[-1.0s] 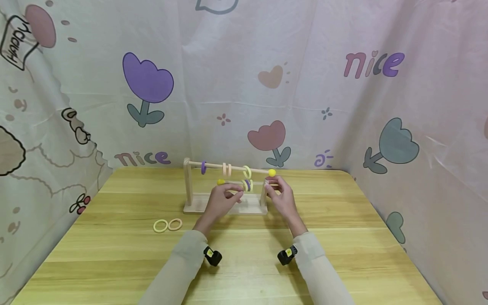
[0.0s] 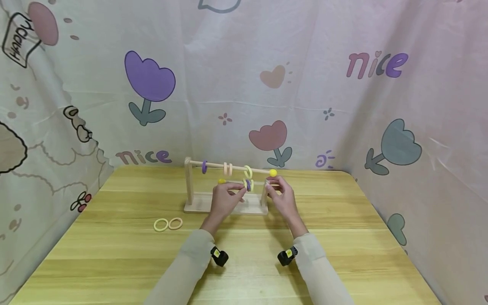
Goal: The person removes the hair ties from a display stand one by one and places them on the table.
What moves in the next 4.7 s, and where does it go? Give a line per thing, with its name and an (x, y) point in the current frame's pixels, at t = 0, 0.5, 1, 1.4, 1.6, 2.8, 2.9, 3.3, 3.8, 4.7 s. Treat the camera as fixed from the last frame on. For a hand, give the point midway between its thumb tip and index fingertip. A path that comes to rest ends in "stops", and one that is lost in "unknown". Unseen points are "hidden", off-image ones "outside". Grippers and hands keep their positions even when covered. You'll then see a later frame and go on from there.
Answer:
pale yellow hair tie: (246, 184) (245, 183) (244, 183) (239, 183) (237, 182) (229, 182) (227, 182) (224, 183) (221, 181) (218, 184)
left hand: (241, 189) (241, 188) (240, 188) (235, 188) (233, 187) (223, 187) (221, 187) (217, 187) (214, 184) (211, 189)

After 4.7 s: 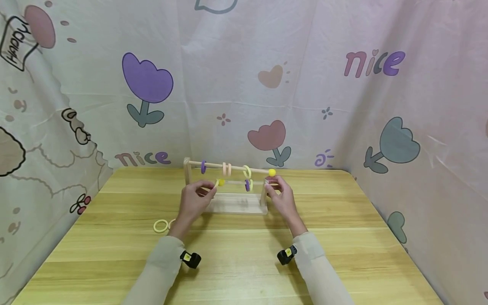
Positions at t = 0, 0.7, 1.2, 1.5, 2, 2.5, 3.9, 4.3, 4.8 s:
pale yellow hair tie: (217, 185) (213, 192) (210, 196) (209, 198) (207, 201) (203, 204) (192, 210) (191, 213) (190, 216)
left hand: (210, 189) (205, 199) (202, 203) (201, 205) (197, 207) (193, 210) (183, 218) (183, 220) (183, 223)

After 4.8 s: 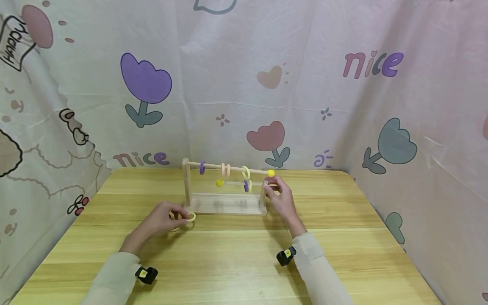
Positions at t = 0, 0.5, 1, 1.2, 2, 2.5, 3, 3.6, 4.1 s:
left hand: (182, 224) (182, 226) (182, 229) (181, 230) (182, 232) (178, 220) (182, 210) (210, 205) (227, 203)

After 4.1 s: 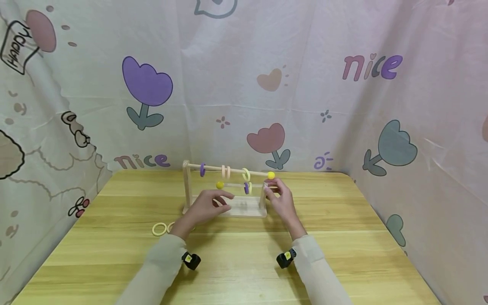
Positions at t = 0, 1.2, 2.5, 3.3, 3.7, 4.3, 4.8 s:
purple hair tie: (246, 188) (248, 188) (240, 185) (232, 186) (228, 186) (223, 186) (222, 186)
left hand: (227, 205) (244, 198) (237, 190) (229, 191) (222, 192) (216, 190) (214, 189)

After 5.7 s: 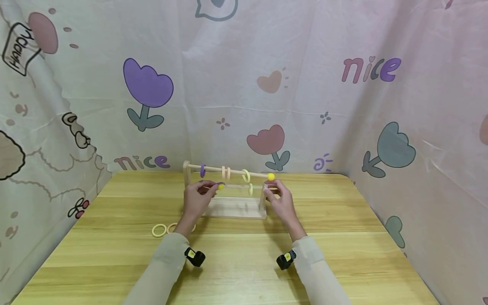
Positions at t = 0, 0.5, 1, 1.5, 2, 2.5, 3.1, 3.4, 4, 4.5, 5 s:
purple hair tie: (220, 184) (217, 182) (216, 185) (212, 191) (207, 198) (202, 205) (202, 214) (202, 216) (203, 219) (205, 223) (205, 227)
left hand: (211, 186) (211, 185) (209, 188) (205, 195) (201, 204) (196, 212) (194, 222) (193, 223) (195, 226) (197, 230) (197, 233)

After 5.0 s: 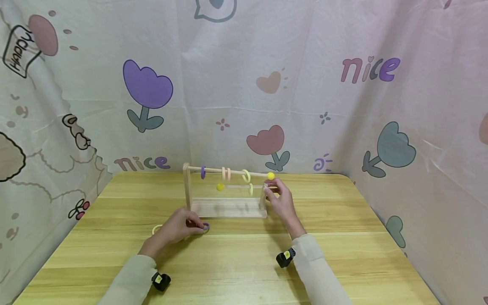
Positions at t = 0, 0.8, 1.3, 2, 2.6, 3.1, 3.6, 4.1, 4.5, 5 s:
left hand: (197, 233) (196, 234) (194, 235) (206, 225) (221, 213) (231, 203) (239, 198) (245, 197) (247, 198) (252, 198)

